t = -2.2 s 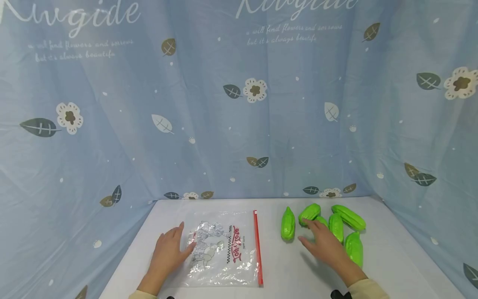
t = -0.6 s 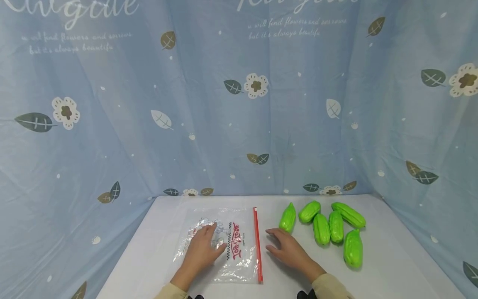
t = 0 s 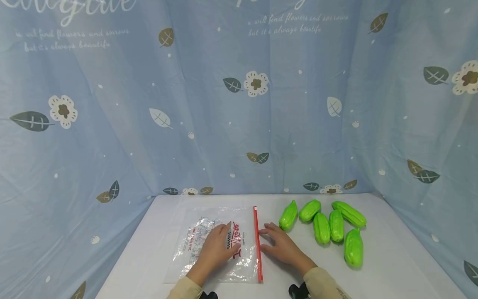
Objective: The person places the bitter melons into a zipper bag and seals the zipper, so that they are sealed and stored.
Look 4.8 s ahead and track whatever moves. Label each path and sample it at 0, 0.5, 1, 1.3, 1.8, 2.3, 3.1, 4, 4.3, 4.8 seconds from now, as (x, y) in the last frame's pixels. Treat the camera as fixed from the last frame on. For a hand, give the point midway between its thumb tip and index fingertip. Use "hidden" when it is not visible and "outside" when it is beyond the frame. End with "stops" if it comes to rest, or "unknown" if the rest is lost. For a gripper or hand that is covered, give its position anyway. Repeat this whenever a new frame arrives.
left hand: (233, 236) (242, 236) (250, 235) (253, 233) (250, 233) (249, 240) (252, 241) (249, 245) (249, 245) (246, 235)

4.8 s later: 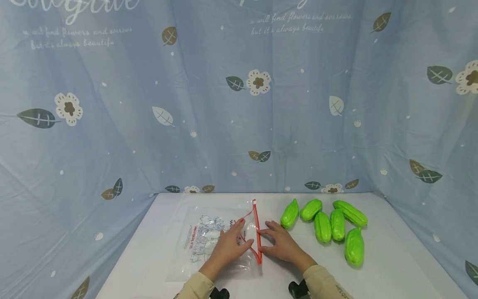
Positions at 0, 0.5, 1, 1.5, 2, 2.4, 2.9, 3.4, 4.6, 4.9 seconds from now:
right hand: (257, 243) (257, 243) (257, 242) (261, 242) (268, 241) (279, 237) (289, 227) (292, 220) (287, 224) (288, 227)

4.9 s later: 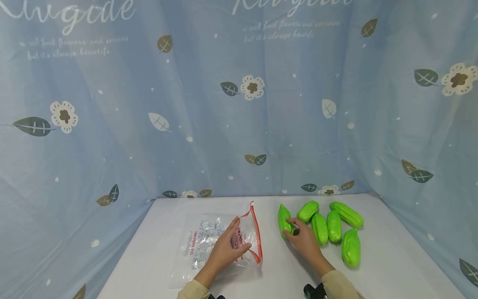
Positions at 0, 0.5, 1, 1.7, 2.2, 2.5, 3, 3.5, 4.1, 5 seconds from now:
green bitter melon with pointed tip: (285, 222) (285, 226) (284, 229) (282, 230) (283, 229) (282, 226) (278, 226) (274, 226) (268, 231) (258, 233)
right hand: (285, 229) (285, 234) (284, 237) (283, 239) (284, 237) (283, 235) (281, 235) (279, 236) (273, 241) (262, 239)

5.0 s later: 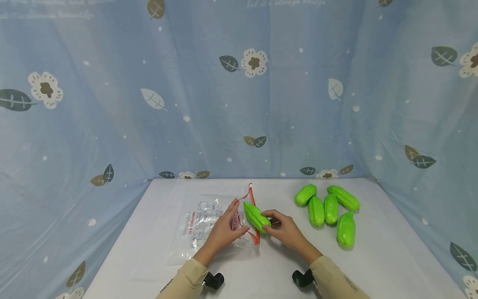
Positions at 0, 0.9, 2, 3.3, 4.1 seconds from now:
right hand: (260, 223) (259, 221) (256, 219) (258, 222) (276, 220)

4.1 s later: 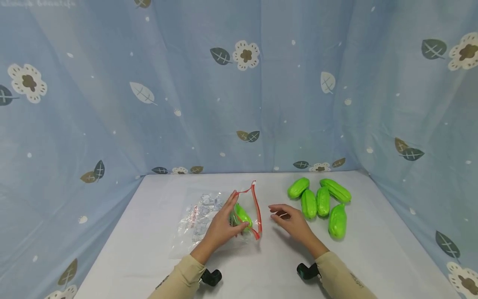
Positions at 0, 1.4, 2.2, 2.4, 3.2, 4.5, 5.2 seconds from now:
green bitter melon: (308, 204) (308, 204) (308, 204) (309, 204) (306, 206) (289, 209) (280, 212)
right hand: (269, 214) (304, 207) (308, 207) (307, 208) (305, 210) (289, 217) (281, 220)

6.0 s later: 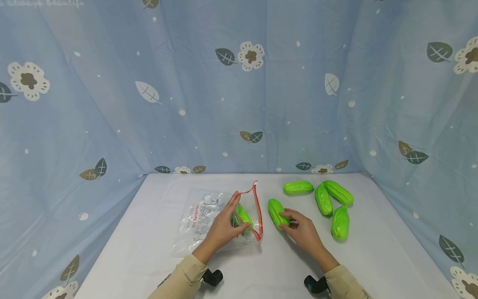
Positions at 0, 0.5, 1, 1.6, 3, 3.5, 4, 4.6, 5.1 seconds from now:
green bitter melon: (279, 214) (278, 214) (278, 213) (277, 210) (261, 212) (257, 212) (254, 211) (251, 211) (249, 211)
right hand: (279, 223) (278, 223) (279, 222) (279, 220) (266, 221) (261, 220) (258, 219) (255, 217) (253, 216)

